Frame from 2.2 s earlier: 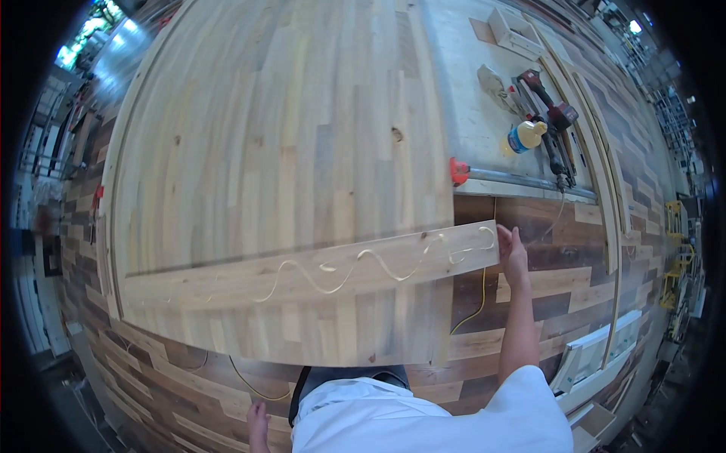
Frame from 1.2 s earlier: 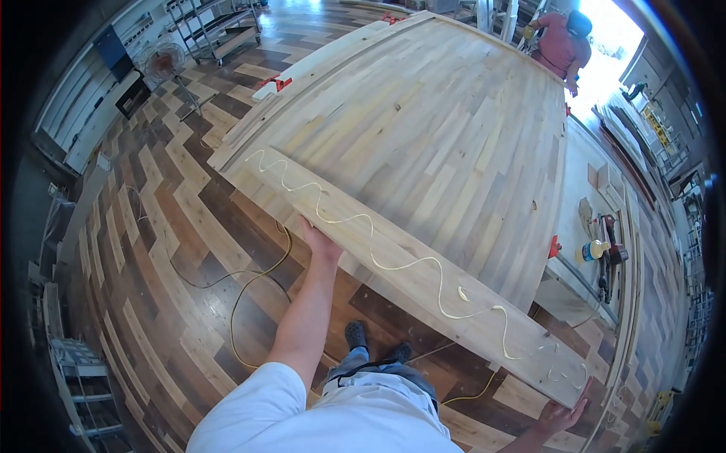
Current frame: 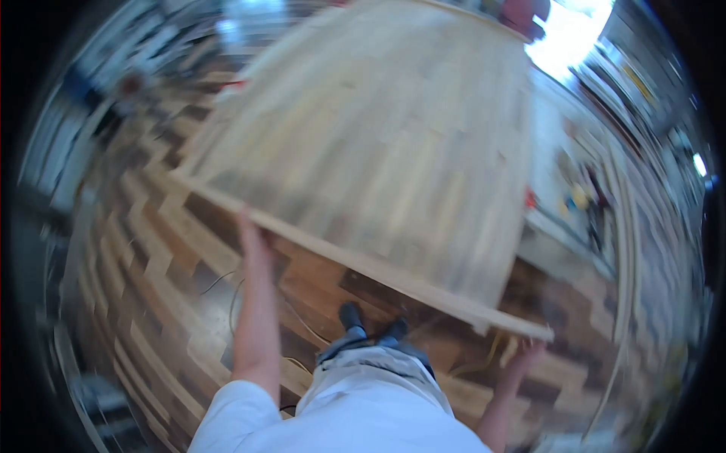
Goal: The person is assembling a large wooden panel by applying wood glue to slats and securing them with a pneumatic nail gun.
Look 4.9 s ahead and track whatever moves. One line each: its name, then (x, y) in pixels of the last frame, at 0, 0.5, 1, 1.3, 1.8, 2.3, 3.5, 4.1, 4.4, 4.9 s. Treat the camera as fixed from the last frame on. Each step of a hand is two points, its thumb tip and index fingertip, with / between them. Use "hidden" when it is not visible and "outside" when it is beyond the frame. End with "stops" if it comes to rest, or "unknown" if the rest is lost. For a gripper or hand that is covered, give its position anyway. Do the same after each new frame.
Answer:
long wooden slat: (357, 263) (454, 291) (480, 267) (496, 226) (560, 76) hidden (252, 192) (257, 196) (254, 197) (279, 208)
left hand: (238, 211)/(255, 210) (216, 203)/(236, 185) (303, 204)/(327, 182) (356, 211)/(390, 183) (502, 325)/(516, 304) (302, 246)/(306, 231) (225, 193)/(210, 187) (231, 198)/(215, 190) (228, 195)/(214, 189) (232, 201)/(220, 194)
right hand: (538, 339)/(542, 327) (577, 365)/(583, 332) (499, 324)/(514, 284) (622, 293)/(615, 240) unknown

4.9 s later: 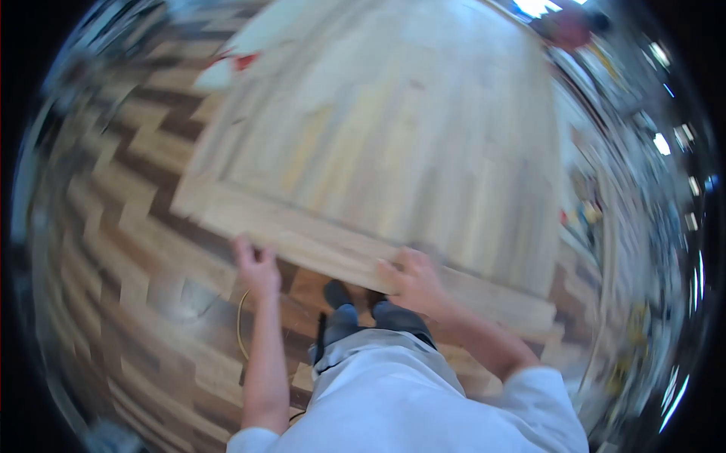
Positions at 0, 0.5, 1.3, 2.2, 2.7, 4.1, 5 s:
long wooden slat: (357, 256) (407, 277) (322, 247) (330, 251) (407, 268) (483, 294) (478, 301)
black pneumatic nail gun: (587, 221) (587, 221) (587, 221) (587, 221) (587, 221) (587, 221) (577, 209)
left hand: (268, 246)/(241, 236) (250, 239)/(223, 232) (242, 227)/(221, 228) (242, 229)/(223, 228) (218, 219)/(202, 219) (507, 322)/(529, 302) (510, 353)/(506, 350)
right hand: (393, 296)/(381, 263) (383, 288)/(369, 260) (392, 293)/(379, 260) (393, 293)/(381, 261) (380, 298)/(387, 259) (518, 325)/(510, 322) (574, 217)/(577, 215)

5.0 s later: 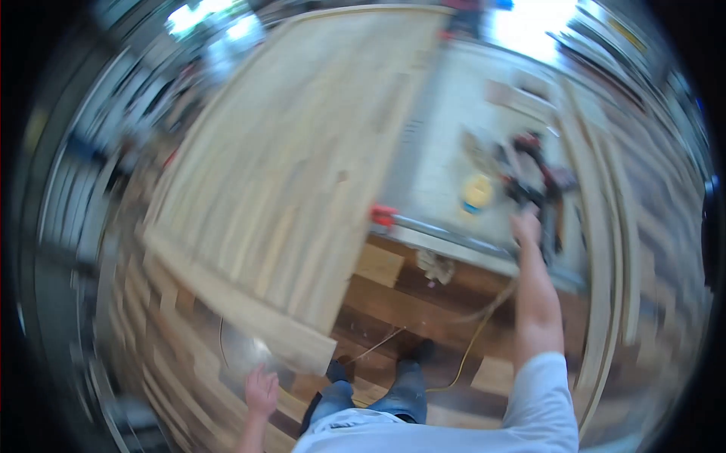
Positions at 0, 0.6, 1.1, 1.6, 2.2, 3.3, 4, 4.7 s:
long wooden slat: (233, 304) (233, 304) (233, 304) (233, 304) (233, 304) (242, 262) (242, 258) (241, 253)
black pneumatic nail gun: (526, 202) (548, 220) (233, 330) (168, 255) (192, 200) (164, 210) stops
left hand: (277, 382)/(274, 375) (299, 443)/(301, 442) (249, 416)/(250, 413) (188, 311)/(193, 308) (168, 247)/(175, 243) stops
right hand: (517, 216)/(531, 212) (542, 237)/(545, 241) (232, 359)/(240, 356) (167, 264)/(170, 260) (195, 209)/(191, 189) (169, 250)/(165, 230) stops

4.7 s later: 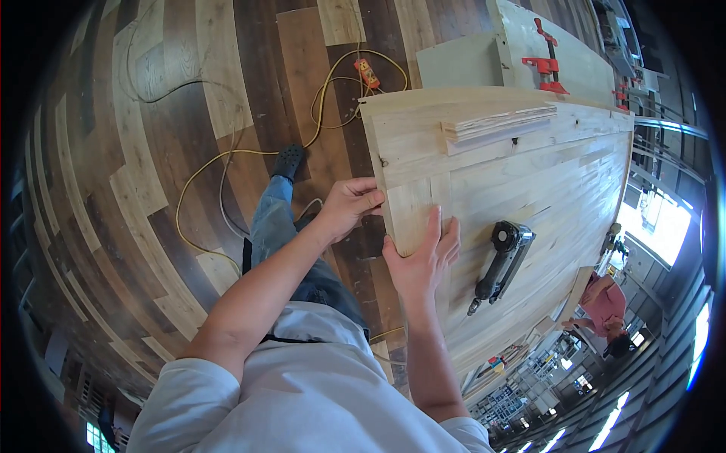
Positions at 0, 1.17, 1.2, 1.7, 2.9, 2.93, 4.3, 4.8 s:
long wooden slat: (429, 289) (432, 301) (434, 302) (430, 301) (428, 308) (426, 307) (425, 331) (426, 330)
black pneumatic nail gun: (505, 257) (506, 247) (509, 247) (488, 241) (482, 265) (481, 265) (378, 420) (358, 423)
left hand: (381, 193)/(389, 183) (391, 194)/(385, 185) (393, 195)/(387, 185) (398, 201)/(392, 187) (395, 201)/(390, 184) (395, 201)/(390, 184) (398, 313)/(437, 322) (404, 315)/(439, 322)
right hand: (392, 242)/(437, 208) (493, 251)/(521, 245) (498, 254)/(520, 248) (480, 266)/(477, 255) (473, 284)/(476, 285) (473, 284)/(476, 285) (354, 420)/(364, 417) (330, 422)/(348, 419)

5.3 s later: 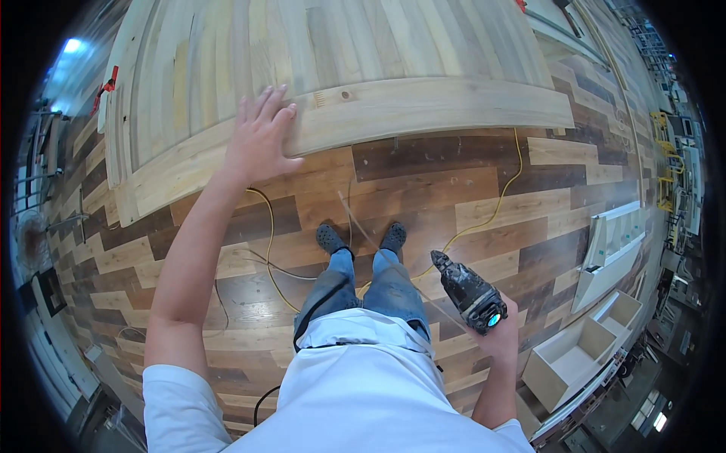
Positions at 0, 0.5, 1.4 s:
long wooden slat: (340, 116) (360, 113) (352, 114)
black pneumatic nail gun: (470, 293) (483, 276) (478, 274)
left hand: (292, 155)/(301, 103) (320, 146)/(339, 100) (328, 144)/(340, 98)
right hand: (463, 323)/(473, 295) (486, 299)/(487, 277) (481, 297)/(480, 270)

